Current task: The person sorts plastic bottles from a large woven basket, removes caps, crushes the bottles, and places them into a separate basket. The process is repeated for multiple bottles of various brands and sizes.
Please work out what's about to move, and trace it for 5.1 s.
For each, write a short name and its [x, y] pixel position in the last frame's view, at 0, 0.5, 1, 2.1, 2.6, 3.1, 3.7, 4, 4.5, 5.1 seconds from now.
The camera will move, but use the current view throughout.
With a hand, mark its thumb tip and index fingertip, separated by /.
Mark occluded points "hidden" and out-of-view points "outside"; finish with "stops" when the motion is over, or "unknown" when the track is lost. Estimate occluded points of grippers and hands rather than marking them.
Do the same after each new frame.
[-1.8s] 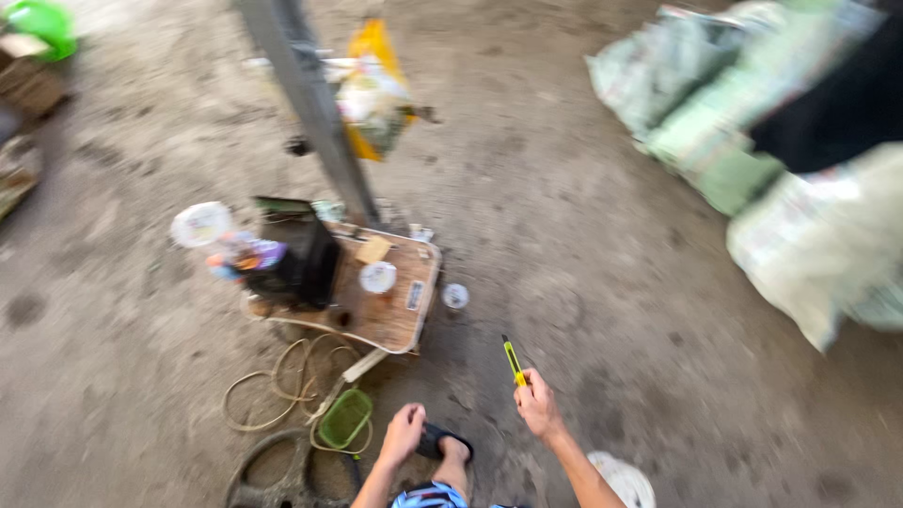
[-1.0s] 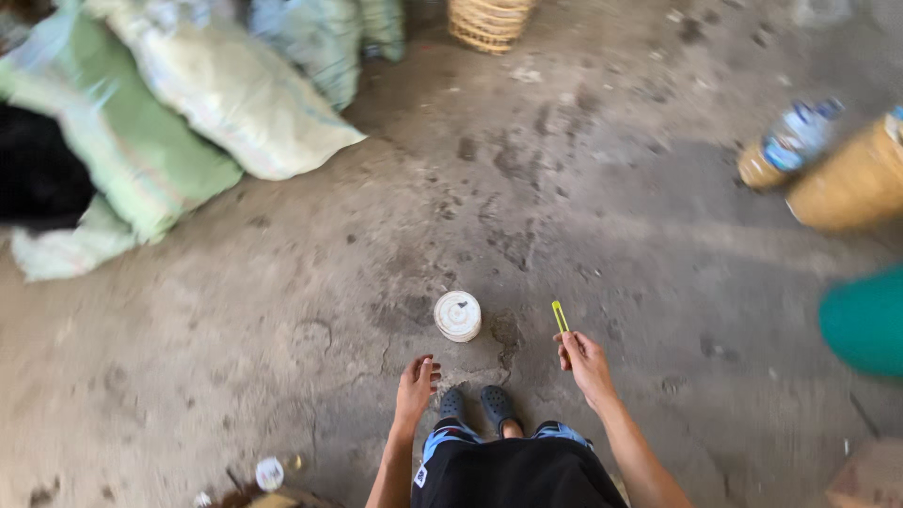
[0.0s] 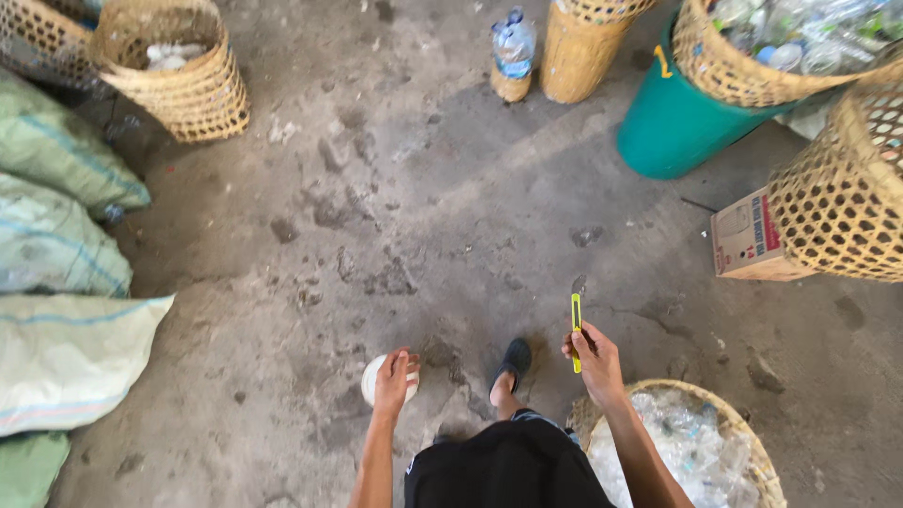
yellow utility knife: [576, 329] [622, 253] [659, 141] [686, 9] outside outside outside outside outside outside
left hand: [403, 354]/[409, 349] [441, 268]/[445, 268] [474, 179]/[476, 183] [568, 20]/[571, 29] outside outside outside outside outside outside
right hand: [576, 334]/[567, 326] [621, 260]/[613, 250] [657, 149]/[651, 142] [683, 11]/[686, 4] outside outside outside outside outside outside

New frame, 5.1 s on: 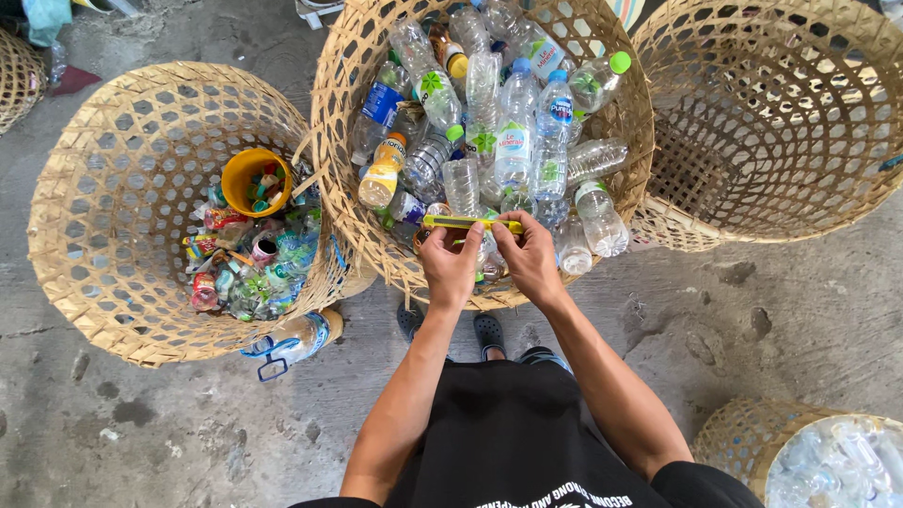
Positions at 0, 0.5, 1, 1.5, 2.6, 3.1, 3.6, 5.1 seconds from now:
yellow utility knife: [473, 223] [500, 241] [551, 268] [535, 264] [343, 237] [289, 260] [253, 281] [169, 241]
clear Ades plastic bottle: [466, 206] [466, 206] [468, 206] [446, 216] [273, 238] [223, 263] [127, 308] [141, 282]
green bottle cap: [477, 277] [477, 277] [476, 281] [497, 270] hidden hidden [277, 274] [234, 245]
green and white Ades label: hidden hidden [475, 259] [471, 240] [329, 249] [290, 266] [200, 296] [175, 271]
left hand: [478, 224]/[475, 225] [476, 227]/[474, 227] [483, 215]/[443, 202] [452, 220]/[439, 213] [284, 248]/[252, 232] [240, 270]/[208, 260] [142, 315]/[110, 309] [111, 289]/[144, 288]
right hand: [495, 226]/[494, 226] [518, 254]/[512, 250] [562, 288]/[558, 273] [544, 280]/[544, 267] [378, 250]/[341, 230] [338, 270]/[286, 255] [290, 286]/[247, 274] [169, 261]/[164, 238]

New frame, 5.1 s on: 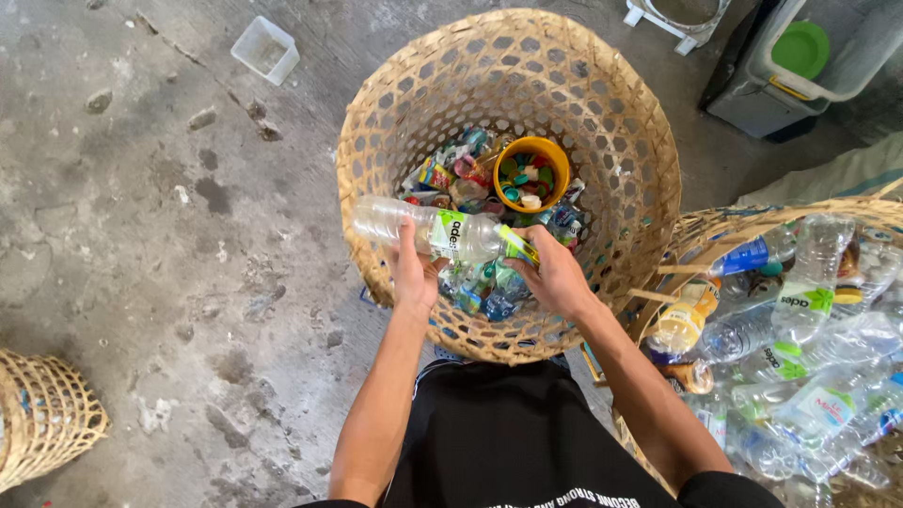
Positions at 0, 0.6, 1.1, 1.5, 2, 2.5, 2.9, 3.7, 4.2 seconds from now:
yellow utility knife: [519, 244] [555, 183] [551, 195] [519, 200] [513, 207] [490, 241] [483, 272] [513, 267] [530, 285]
clear Ades plastic bottle: [427, 230] [430, 209] [430, 192] [458, 197] [466, 227] [444, 219] [443, 209] [464, 212] [483, 234]
green bottle cap: [514, 246] [524, 219] [531, 201] stops
green and white Ades label: [450, 233] [443, 209] [455, 183] [489, 179] [466, 217] [441, 200] [438, 182] [459, 187] [463, 208]
left hand: [405, 222]/[411, 225] [406, 197]/[413, 206] [420, 198]/[415, 205] [468, 218]/[449, 186] [440, 214]/[446, 184] [429, 197]/[443, 182] [422, 186]/[435, 179] [432, 196]/[436, 192] [438, 193]/[445, 195]
right hand: [506, 262]/[515, 236] [541, 205]/[553, 197] [540, 196]/[523, 202] [507, 186]/[500, 189] [473, 219]/[512, 175] [456, 251]/[490, 219] [441, 277]/[475, 253] [491, 273]/[486, 263] [516, 282]/[509, 294]

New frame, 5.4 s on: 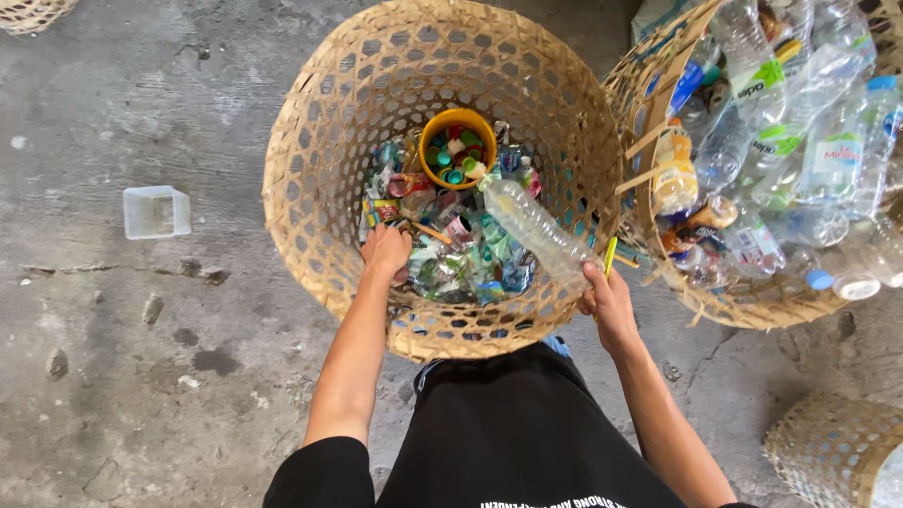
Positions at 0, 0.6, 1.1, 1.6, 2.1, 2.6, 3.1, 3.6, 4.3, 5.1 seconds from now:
yellow utility knife: [610, 260] [607, 241] [614, 238] [630, 251] [626, 283] [617, 281] [614, 276] [582, 277] [502, 368] [471, 335]
clear Ades plastic bottle: [539, 230] [543, 208] [550, 201] [565, 202] [565, 234] [556, 238] [553, 233] [512, 242] [424, 366] [425, 330]
green bottle cap: [468, 165] [468, 165] [463, 168] [430, 200] [466, 267] [468, 267] [473, 274] [462, 267] stops
small yellow bucket of caps: [457, 148] [455, 138] [451, 139] [425, 172] [474, 250] [473, 251] [477, 258] [468, 250] stops
left hand: [406, 235]/[395, 238] [431, 162]/[430, 166] [422, 162]/[422, 165] [384, 189]/[392, 189] [439, 248]/[438, 237] [441, 250]/[437, 239] [442, 253]/[433, 244] [427, 236]/[427, 227] [360, 394]/[369, 369] outside
right hand: [588, 266]/[578, 269] [585, 244]/[581, 248] [590, 239]/[587, 242] [607, 252]/[600, 249] [603, 285]/[595, 281] [593, 284]/[591, 277] [591, 279]/[586, 274] [567, 290]/[558, 280] [486, 403]/[481, 364] [451, 353]/[459, 335]

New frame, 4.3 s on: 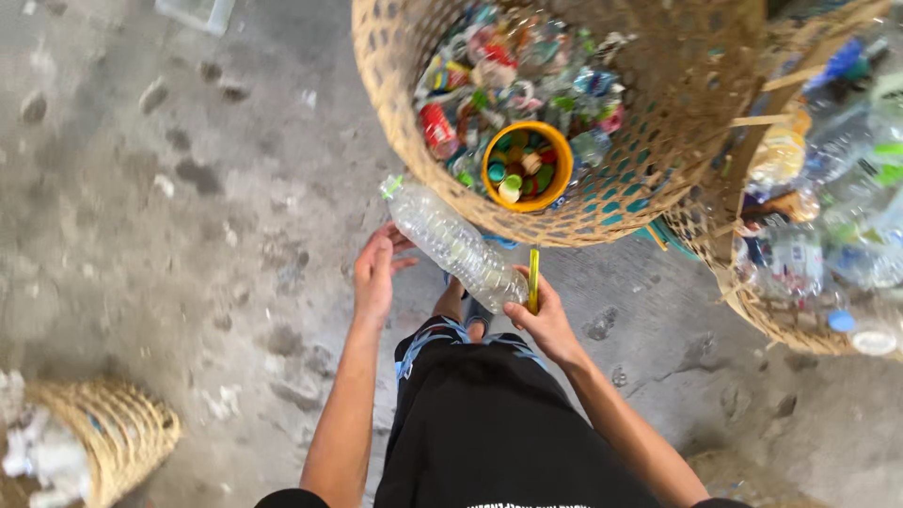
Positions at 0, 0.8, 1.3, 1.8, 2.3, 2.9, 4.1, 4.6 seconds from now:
yellow utility knife: [533, 279] [494, 251] [465, 234] [464, 228] [466, 231] [550, 340] [745, 481] outside
clear Ades plastic bottle: [454, 246] [451, 228] [439, 223] [440, 222] [437, 221] [471, 294] [717, 485] outside
left hand: [385, 240]/[400, 225] [342, 402]/[331, 391] [316, 432]/[309, 423] [315, 437]/[310, 427] [322, 435]/[316, 423] [397, 325]/[388, 294] outside outside
right hand: [505, 305]/[512, 269] [468, 260]/[481, 248] [445, 248]/[468, 236] [444, 243]/[467, 233] [445, 244]/[467, 236] [514, 360]/[526, 319] [721, 480]/[691, 468] outside

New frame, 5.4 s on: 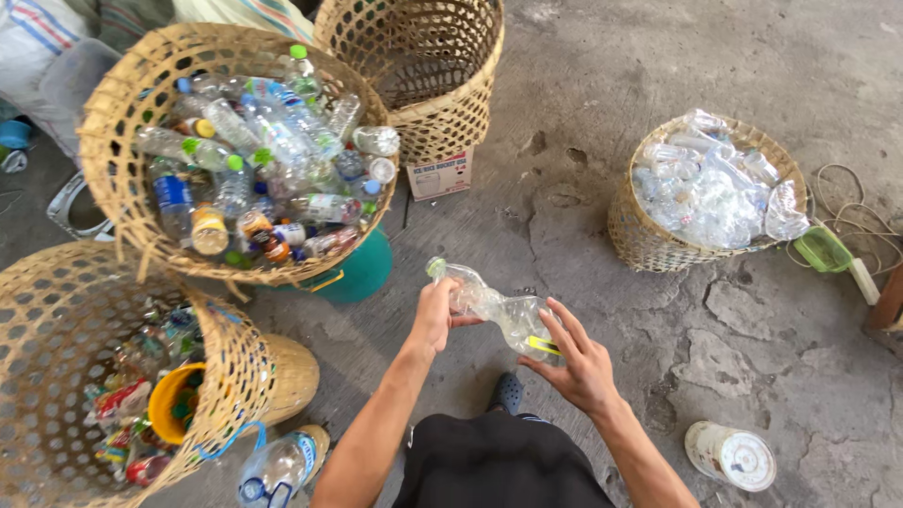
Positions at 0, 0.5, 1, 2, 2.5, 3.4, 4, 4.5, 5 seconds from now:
yellow utility knife: [545, 346] [576, 257] [491, 155] [470, 7] outside outside outside [459, 8] [453, 32]
clear Ades plastic bottle: [494, 308] [519, 245] [477, 159] [418, 17] outside outside outside [422, 17] [412, 35]
left hand: [455, 283]/[469, 283] [492, 236]/[502, 228] [471, 150]/[470, 129] [394, 7]/[402, 24] outside outside outside [384, 32]/[394, 39] [361, 64]/[375, 67]
right hand: [526, 363]/[543, 314] [553, 262]/[545, 261] [493, 167]/[479, 182] [455, 8]/[453, 20] outside/[431, 6] outside outside [447, 13]/[457, 36] [445, 39]/[447, 53]

